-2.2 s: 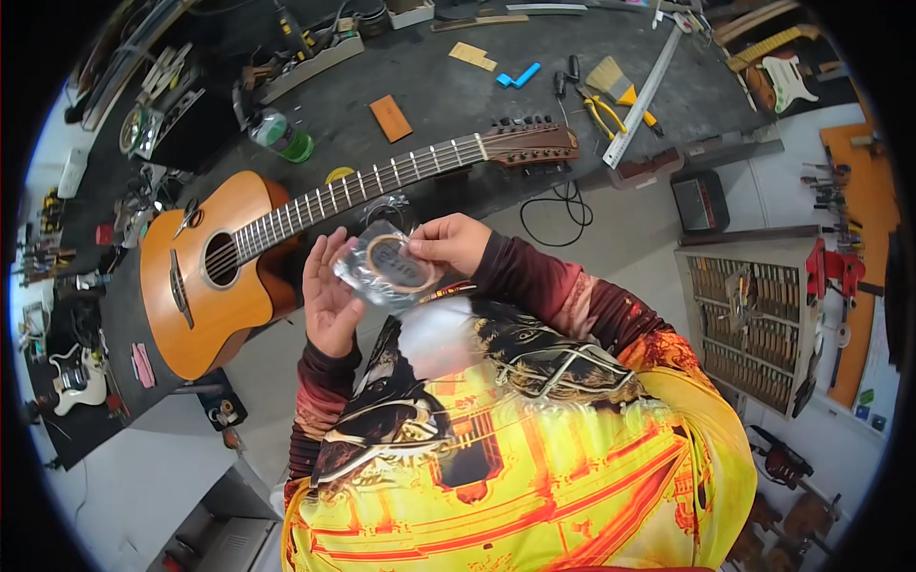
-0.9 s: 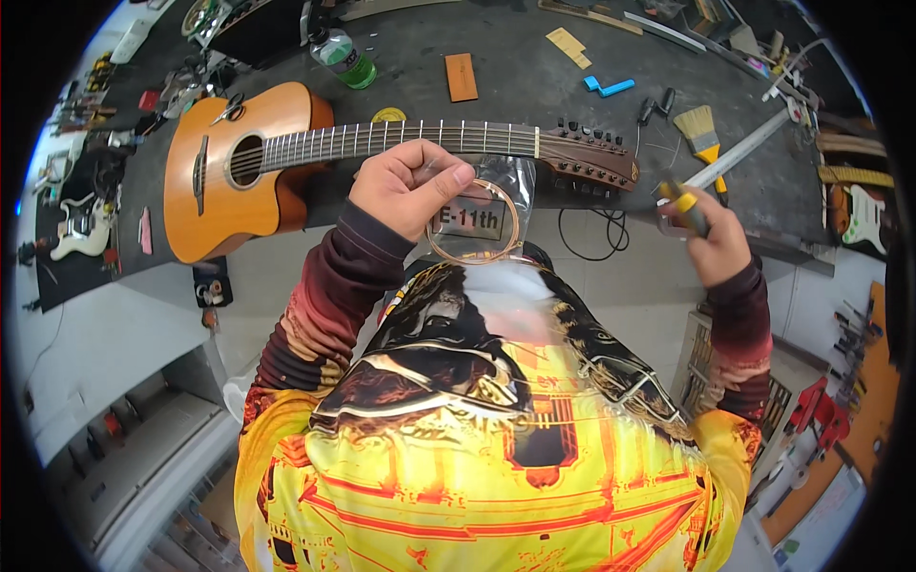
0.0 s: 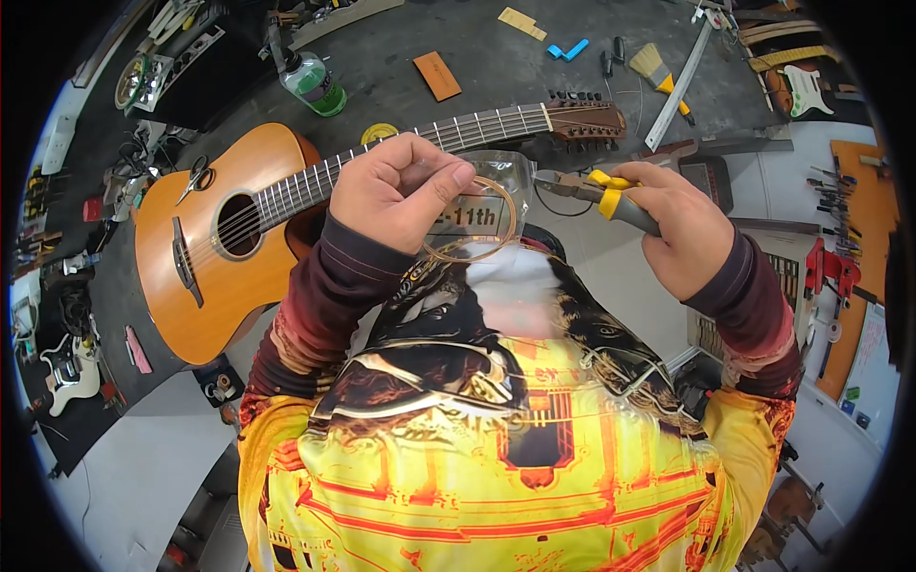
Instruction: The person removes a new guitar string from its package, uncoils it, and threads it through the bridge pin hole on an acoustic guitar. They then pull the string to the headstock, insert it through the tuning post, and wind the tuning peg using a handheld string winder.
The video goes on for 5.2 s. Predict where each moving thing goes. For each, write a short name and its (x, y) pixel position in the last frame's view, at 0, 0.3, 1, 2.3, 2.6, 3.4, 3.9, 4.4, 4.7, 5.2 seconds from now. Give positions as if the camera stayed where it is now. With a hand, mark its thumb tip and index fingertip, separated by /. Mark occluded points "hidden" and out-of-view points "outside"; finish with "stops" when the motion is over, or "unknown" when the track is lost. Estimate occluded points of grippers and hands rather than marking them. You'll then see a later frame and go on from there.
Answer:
bronze guitar string: (469, 219) (482, 207) (635, 138) (527, 252) (555, 301) (678, 277) (686, 314) (689, 329) (689, 353) (676, 375)
clear plastic string packet labeled E-11th: (479, 209) (489, 198) (626, 139) (529, 249) (556, 295) (686, 280) (684, 315) (678, 326) (683, 346) (689, 325)
yellow-handled cutting pliers: (601, 196) (606, 180) (666, 120) (774, 219) stops
left hand: (463, 172)/(459, 174) (473, 160)/(468, 160) (618, 104)/(613, 106) (509, 233)/(517, 197) (569, 273)/(565, 259) (702, 245)/(693, 242) (700, 305)/(699, 296) (704, 331)/(703, 326) (694, 332)/(690, 330) (696, 313)/(695, 308)
right hand: (661, 230)/(616, 200) (666, 214)/(628, 187) (713, 132)/(696, 132) (570, 249)/(566, 238) (583, 276)/(591, 268) (706, 367)/(712, 365) (702, 341)/(699, 332) (687, 343)/(682, 342) (692, 369)/(685, 365) (673, 383)/(664, 379)

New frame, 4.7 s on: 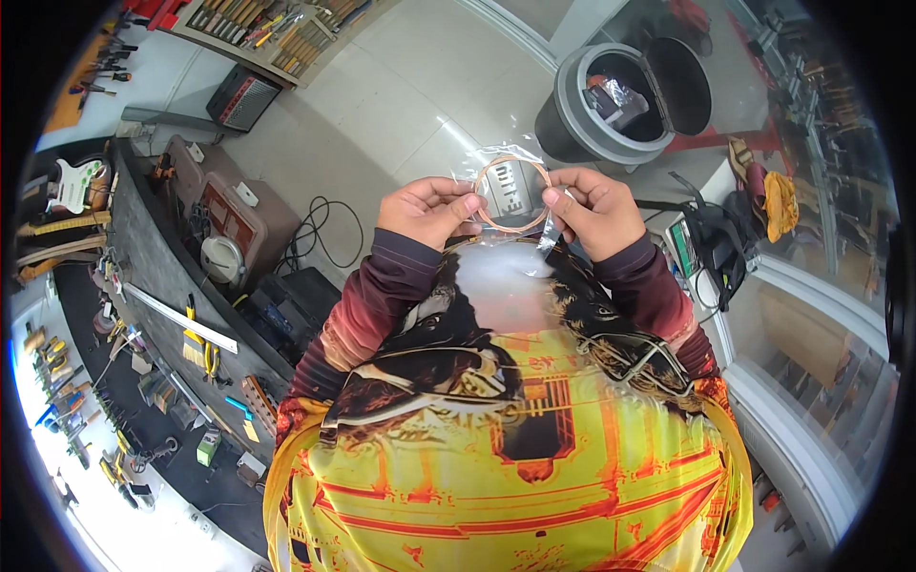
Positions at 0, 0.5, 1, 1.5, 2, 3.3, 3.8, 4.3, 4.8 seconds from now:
bronze guitar string: (512, 193) (569, 151) (576, 195) (457, 180) (405, 262) (326, 371) (329, 387) (341, 406) (346, 388)
clear plastic string packet labeled E-11th: (507, 186) (470, 154) (524, 152) (518, 134) hidden hidden hidden hidden hidden
left hand: (470, 197)/(472, 190) (441, 159)/(437, 150) (491, 151)/(475, 126) (440, 161)/(448, 167) (365, 251)/(392, 244) (345, 404)/(303, 372) (326, 411)/(313, 387) (311, 421)/(333, 404) (313, 409)/(329, 395)
right hand: (545, 191)/(539, 192) (583, 169)/(577, 175) (585, 209)/(575, 217) (530, 164)/(531, 171) (463, 144)/(455, 130) (289, 354)/(319, 357) (306, 370)/(325, 368) (343, 393)/(350, 393) (349, 395)/(356, 387)

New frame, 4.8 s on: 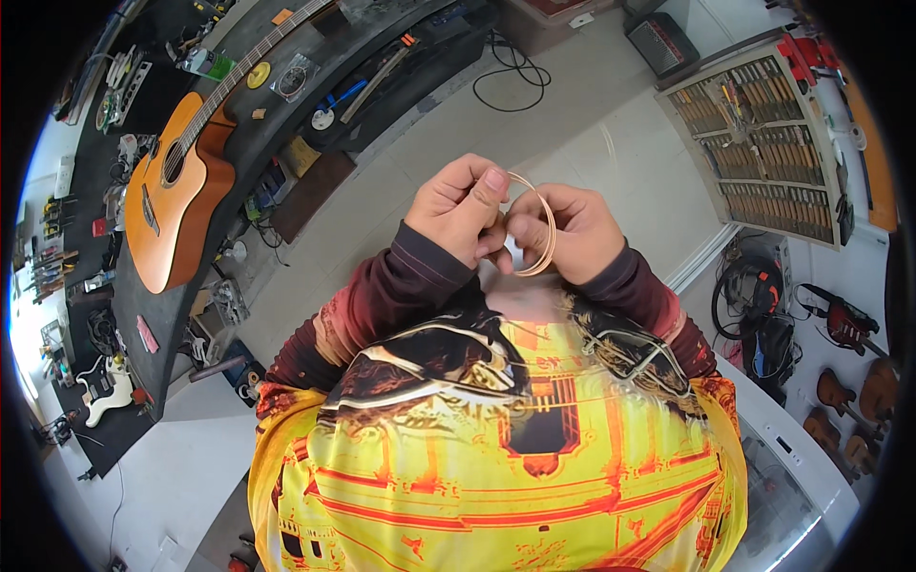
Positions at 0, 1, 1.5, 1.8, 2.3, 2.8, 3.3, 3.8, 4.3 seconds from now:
bronze guitar string: (524, 223) (515, 250) (517, 260) (516, 270) (506, 249) (512, 233) (484, 171) (537, 186) (519, 215)
left hand: (493, 164)/(504, 190) (489, 210)/(506, 169) (492, 216)/(506, 213) (501, 226)/(512, 224) (489, 197)/(500, 193) (498, 182)/(502, 176) (432, 142)/(442, 131) (462, 181)/(498, 179) (495, 191)/(509, 176)
right hand: (513, 225)/(502, 223) (524, 259)/(511, 262) (533, 270)/(513, 267) (539, 284)/(521, 277) (574, 244)/(557, 214) (541, 256)/(538, 241) (541, 246)/(536, 213) (605, 210)/(587, 203) (557, 250)/(537, 238)

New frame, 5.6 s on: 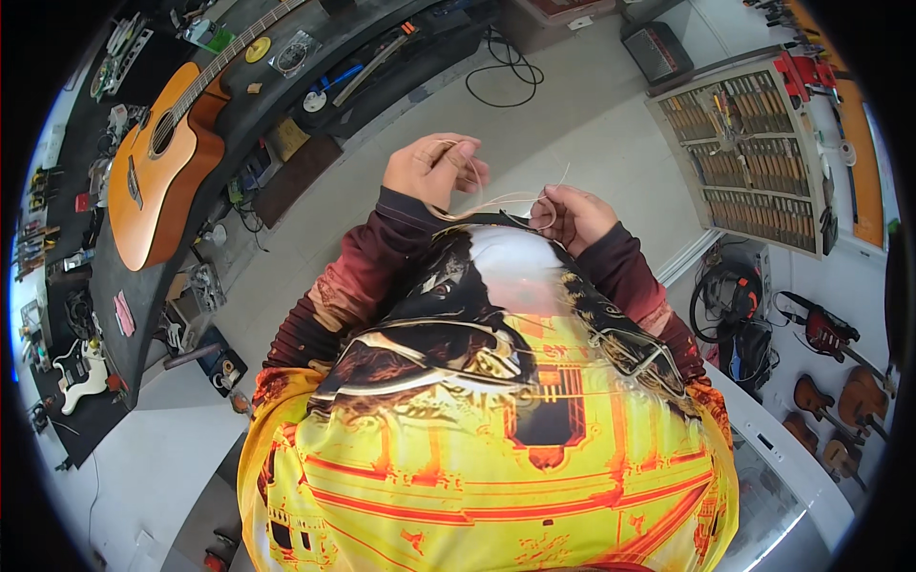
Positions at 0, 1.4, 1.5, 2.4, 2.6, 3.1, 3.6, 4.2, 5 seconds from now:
bronze guitar string: (494, 200) (531, 135) (539, 139) (479, 129) (498, 141) (473, 154) (492, 129) (497, 133) (475, 233)
left hand: (473, 143)/(481, 147) (457, 161)/(485, 163) (456, 170)/(485, 173) (438, 123)/(422, 156) (453, 138)/(420, 155) (464, 168)/(432, 171) (428, 147)/(431, 168) (411, 124)/(411, 147) (361, 242)/(368, 251)
right hand: (548, 186)/(536, 199) (579, 166)/(564, 170) (584, 164)/(567, 168) (534, 186)/(525, 191) (540, 161)/(549, 158) (498, 157)/(498, 156) (557, 132)/(546, 135) (584, 145)/(579, 142) (599, 182)/(590, 181)

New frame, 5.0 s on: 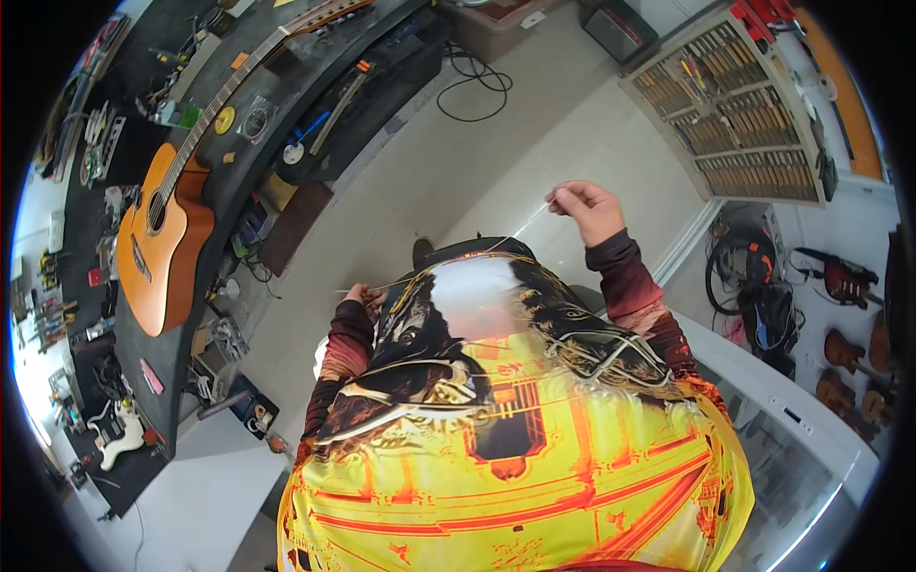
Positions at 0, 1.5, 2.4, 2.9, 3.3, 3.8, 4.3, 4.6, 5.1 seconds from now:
bronze guitar string: (461, 259) (194, 304) (156, 200) (167, 170) (170, 168) (175, 166) (180, 163) stops
left hand: (362, 281)/(369, 288) (204, 338)/(198, 327) (155, 216)/(151, 201) (168, 191)/(168, 181) (174, 187)/(173, 179) (183, 180)/(182, 176) (181, 179)/(182, 174) (177, 180)/(178, 174) (183, 180)/(185, 171)
right hand: (567, 189)/(559, 189) (205, 264)/(192, 268) (156, 196)/(159, 192) (231, 113)/(230, 100) (248, 101)/(246, 90) (252, 95)/(251, 88) (254, 89)/(256, 80) (251, 89)/(253, 81) (247, 97)/(247, 89)

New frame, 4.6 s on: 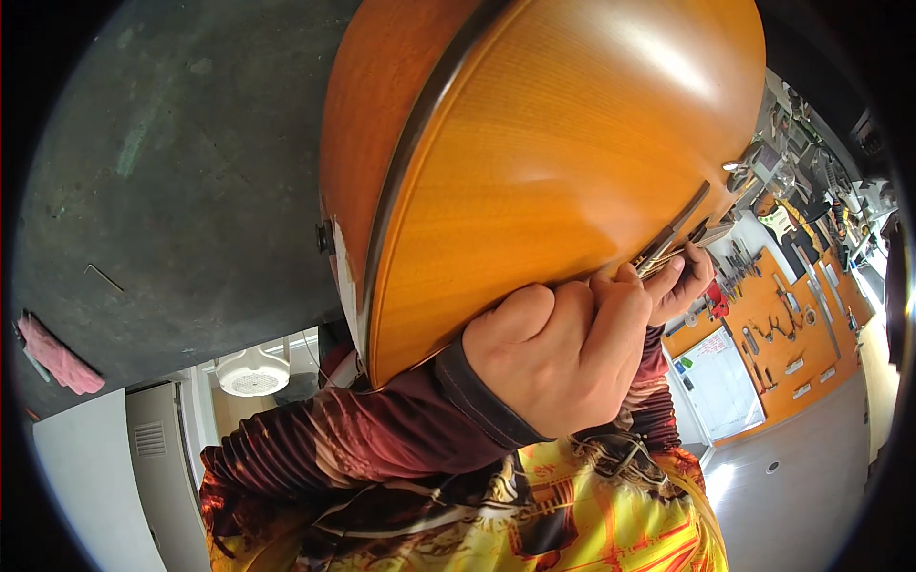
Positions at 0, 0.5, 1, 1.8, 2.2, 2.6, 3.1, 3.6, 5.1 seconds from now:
bronze guitar string: (638, 266) (628, 240) (617, 217) (459, 134) (472, 127) (360, 165) (351, 114) (402, 106) (567, 120)
left hand: (601, 302)/(612, 275) (590, 282)/(604, 246) (568, 220)/(595, 199) (439, 136)/(450, 107) (407, 147)/(421, 95) (208, 293)/(199, 265) (209, 256)/(194, 222) (143, 268)/(137, 255) (256, 89)/(270, 60)
right hand: (680, 260)/(689, 244) (673, 247)/(684, 234) (654, 223)/(671, 212) (554, 180)/(580, 150) (572, 132)/(579, 117) (682, 156)/(692, 152) (552, 117)/(561, 111) (672, 152)/(681, 155) (715, 182)/(732, 174)

